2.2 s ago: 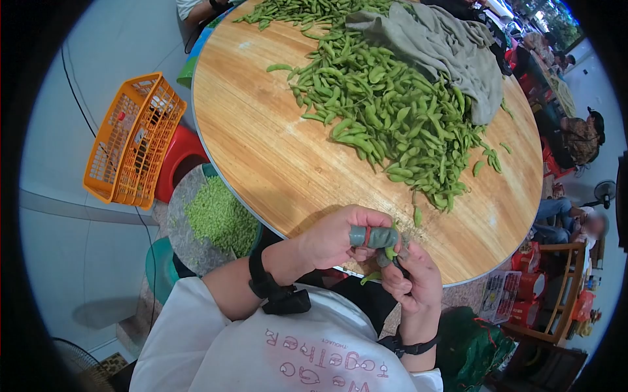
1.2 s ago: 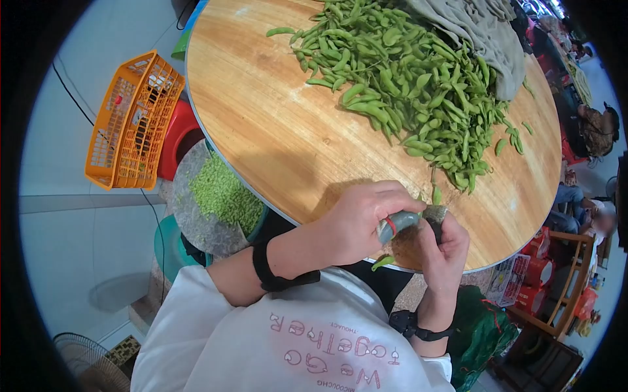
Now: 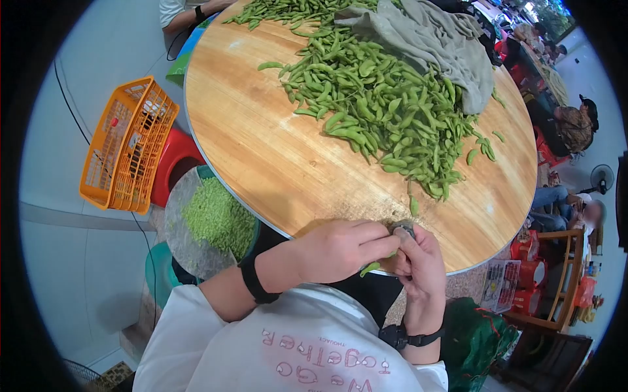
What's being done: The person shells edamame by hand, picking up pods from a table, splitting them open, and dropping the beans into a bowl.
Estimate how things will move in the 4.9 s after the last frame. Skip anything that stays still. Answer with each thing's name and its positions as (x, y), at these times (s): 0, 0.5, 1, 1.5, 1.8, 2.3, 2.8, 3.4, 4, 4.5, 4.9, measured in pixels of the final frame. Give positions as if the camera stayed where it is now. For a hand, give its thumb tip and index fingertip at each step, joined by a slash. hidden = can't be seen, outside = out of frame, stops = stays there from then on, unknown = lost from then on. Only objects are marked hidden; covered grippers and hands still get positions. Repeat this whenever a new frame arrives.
green edamame pod with stem: (414, 206) (414, 206) (413, 209) (395, 228) (395, 245) (398, 221) hidden hidden hidden hidden hidden
handful of shelled edamame beans: (358, 210) (353, 207) (361, 210) (369, 213) (371, 224) (372, 215) hidden hidden hidden hidden hidden
green edamame pod: hidden hidden hidden hidden hidden hidden hidden hidden (396, 197) (394, 215) (386, 195)
left hand: (373, 263)/(394, 245) (367, 187)/(372, 183) (398, 211)/(399, 205) (392, 221)/(396, 216) (392, 234)/(394, 233) (394, 229)/(391, 221) (232, 145)/(235, 128) (180, 173)/(184, 156) (394, 188)/(396, 189) (393, 206)/(398, 210) (392, 215)/(397, 203)
right hand: (400, 231)/(399, 242) (369, 290)/(368, 279) (415, 221)/(421, 220) (409, 234)/(401, 250) (407, 239)/(398, 242) (404, 229)/(398, 226) (419, 244)/(421, 243) (428, 213)/(430, 212) (419, 209)/(404, 206) (404, 215)/(390, 207) (396, 215)/(392, 218)

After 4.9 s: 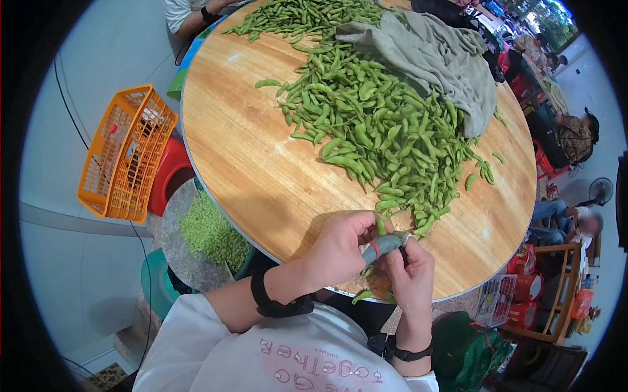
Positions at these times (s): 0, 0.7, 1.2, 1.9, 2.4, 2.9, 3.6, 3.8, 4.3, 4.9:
green edamame pod: (381, 227) (388, 263) hidden hidden hidden hidden hidden hidden hidden hidden
sprig of edamame pods: hidden hidden (389, 226) (389, 226) (398, 234) (376, 227) (378, 237) (399, 235) (400, 258) (404, 254)
left hand: (385, 248)/(392, 236) (380, 262)/(406, 233) (387, 282)/(415, 265) (360, 230)/(360, 236) (384, 252)/(396, 240) (384, 245)/(381, 236) (394, 266)/(394, 255) (388, 262)/(396, 244) (386, 266)/(399, 245) (378, 276)/(400, 245)
right hand: (390, 246)/(386, 249) (397, 248)/(402, 245) (410, 263)/(406, 265) (434, 247)/(438, 249) (406, 248)/(404, 236) (400, 261)/(386, 280) (394, 266)/(389, 271) (404, 264)/(395, 268) (399, 265)/(399, 251) (393, 269)/(390, 257)

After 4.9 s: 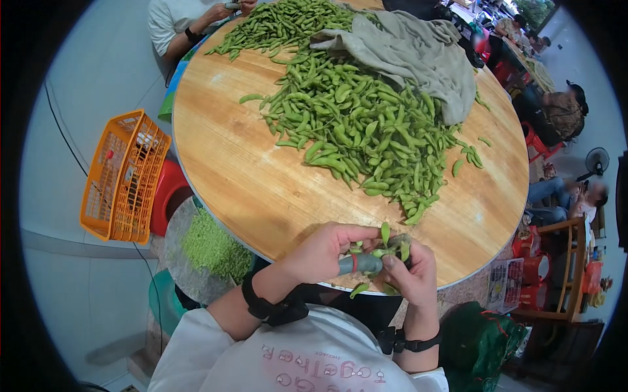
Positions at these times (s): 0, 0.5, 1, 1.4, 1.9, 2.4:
sprig of edamame pods: (391, 243) (391, 240) (389, 230) (389, 222) stops
handful of shelled edamame beans: (355, 247) (352, 253) (348, 244) (346, 237) (347, 236) (350, 239)
left hand: (369, 266)/(388, 235) (372, 268)/(384, 247) (343, 236)/(353, 226) (367, 250)/(373, 234) stops
right hand: (383, 258)/(379, 247) (393, 250)/(386, 251) (387, 246)/(391, 240) (372, 251)/(381, 247) (380, 249)/(371, 257) (380, 251)/(373, 247)

